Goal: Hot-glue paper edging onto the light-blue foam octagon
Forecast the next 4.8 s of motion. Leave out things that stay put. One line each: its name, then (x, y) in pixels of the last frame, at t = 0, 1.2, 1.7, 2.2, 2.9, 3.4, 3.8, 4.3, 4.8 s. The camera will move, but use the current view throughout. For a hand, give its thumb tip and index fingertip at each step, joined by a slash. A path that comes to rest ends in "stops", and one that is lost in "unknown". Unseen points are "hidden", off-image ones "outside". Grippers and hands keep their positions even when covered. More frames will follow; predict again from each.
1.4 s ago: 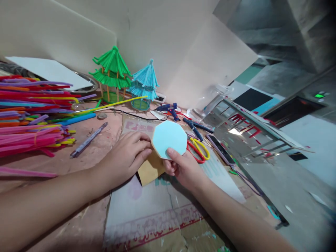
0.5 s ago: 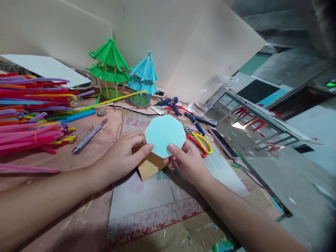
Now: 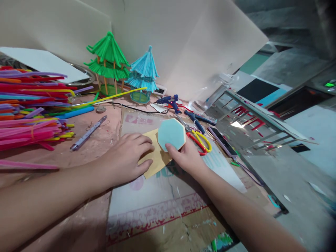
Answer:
light-blue foam octagon: (172, 135) (169, 144) (173, 147) (177, 123) (194, 129) (194, 129) (194, 129) (178, 129) (188, 129)
yellow sandpaper sheet: (154, 153) (153, 153) (154, 153) (146, 128) (146, 129) (146, 127) (153, 136) (160, 152) (159, 152)
left hand: (151, 160)/(154, 152) (153, 160)/(155, 153) (152, 161)/(155, 154) (140, 132)/(141, 127) (137, 132)/(138, 128) (137, 134)/(138, 129) (141, 141)/(144, 137) (151, 157)/(149, 154) (152, 156)/(152, 150)
right hand: (166, 144)/(168, 141) (165, 146)/(162, 140) (166, 146)/(163, 139) (180, 120)/(185, 112) (179, 182)/(161, 158) (217, 220)/(177, 190) (214, 217)/(178, 202) (174, 137)/(181, 121) (189, 122)/(190, 114)

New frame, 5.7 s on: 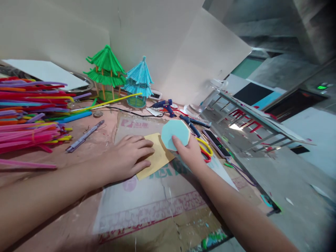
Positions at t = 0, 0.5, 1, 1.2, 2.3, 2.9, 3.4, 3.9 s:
light-blue foam octagon: (175, 135) (171, 143) (164, 135) (163, 133) (162, 135) (162, 136) (166, 137) (161, 144)
left hand: (151, 162)/(155, 153) (152, 162)/(156, 156) (151, 161)/(155, 156) (152, 161)/(155, 155) (152, 143)/(150, 150) (150, 142)/(145, 148) (141, 132)/(139, 142) (145, 133)/(144, 140)
right hand: (172, 136)/(173, 136) (166, 145)/(165, 139) (163, 140)/(163, 130) (162, 138)/(162, 130) (162, 139)/(157, 147) (168, 136)/(165, 138) (167, 140)/(163, 154) (164, 141)/(163, 151)

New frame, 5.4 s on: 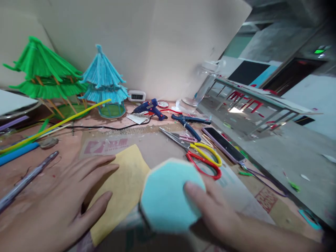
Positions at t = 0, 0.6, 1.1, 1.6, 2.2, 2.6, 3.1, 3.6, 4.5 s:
light-blue foam octagon: (172, 196) (171, 184) (170, 176) (166, 172) (138, 173) (147, 161) (145, 156) (151, 163) (121, 160)
yellow sandpaper sheet: (118, 190) (120, 189) (121, 187) (121, 188) (117, 188) (119, 185) (120, 184) (123, 182) (120, 187)

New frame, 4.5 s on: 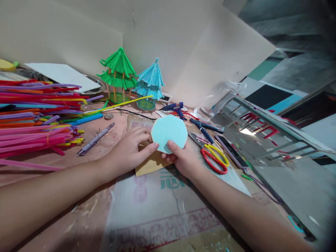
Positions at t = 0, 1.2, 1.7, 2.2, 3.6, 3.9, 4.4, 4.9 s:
light-blue foam octagon: (169, 134) (196, 120) (187, 61) (184, 81) (179, 141) (176, 143) (176, 147) (178, 148)
yellow sandpaper sheet: (151, 160) (151, 160) (151, 160) (151, 160) (159, 155) stops
right hand: (168, 140)/(163, 145) (203, 128)/(186, 125) (202, 66)/(184, 71) (213, 84)/(203, 82) (181, 143)/(180, 134) (175, 150)/(174, 136) (172, 155)/(169, 150) (176, 147)/(175, 141)

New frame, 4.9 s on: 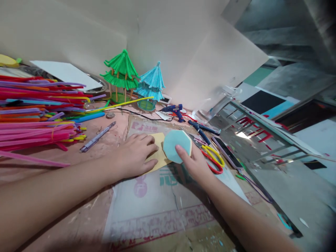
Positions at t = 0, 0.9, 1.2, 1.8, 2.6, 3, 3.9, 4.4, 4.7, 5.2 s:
light-blue foam octagon: (177, 146) (171, 137) (167, 135) (172, 145) (178, 129) (176, 139) (172, 139) stops
left hand: (158, 160)/(157, 153) (158, 160)/(158, 152) (157, 160)/(158, 152) (157, 160)/(157, 152) (157, 159)/(156, 150) (158, 142)/(159, 144) (157, 138)/(153, 147) (164, 152)/(159, 153) (162, 149)/(162, 153) (157, 140)/(156, 142)
right hand: (175, 146)/(174, 140) (170, 142)/(169, 128) (167, 142)/(167, 129) (168, 148)/(165, 133) (174, 129)/(173, 132) (179, 139)/(174, 141) (174, 143)/(171, 150) (175, 143)/(172, 148) (174, 144)/(170, 148) (169, 147)/(168, 151)

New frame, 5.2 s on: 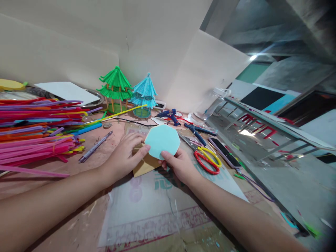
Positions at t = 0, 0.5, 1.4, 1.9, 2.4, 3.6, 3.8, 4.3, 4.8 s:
light-blue foam octagon: (162, 142) (161, 141) (163, 145) (176, 136) (179, 135) (177, 135) (177, 136) (175, 139) (167, 147)
yellow sandpaper sheet: (146, 162) (146, 162) (146, 162) (146, 162) (153, 157) (154, 155) (153, 156) (155, 156) (151, 156)
left hand: (149, 146)/(149, 148) (149, 144)/(145, 153) (148, 145)/(147, 155) (143, 141)/(145, 150) (147, 150)/(155, 145) (149, 163)/(151, 153) (150, 163)/(151, 153) (150, 162)/(150, 149) (151, 164)/(150, 153)
right hand: (160, 152)/(161, 156) (179, 138)/(172, 136) (184, 134)/(175, 129) (178, 136)/(171, 139) (181, 135)/(176, 134) (183, 132)/(178, 136) (182, 133)/(177, 136) (178, 138)/(178, 133) (165, 149)/(165, 137)

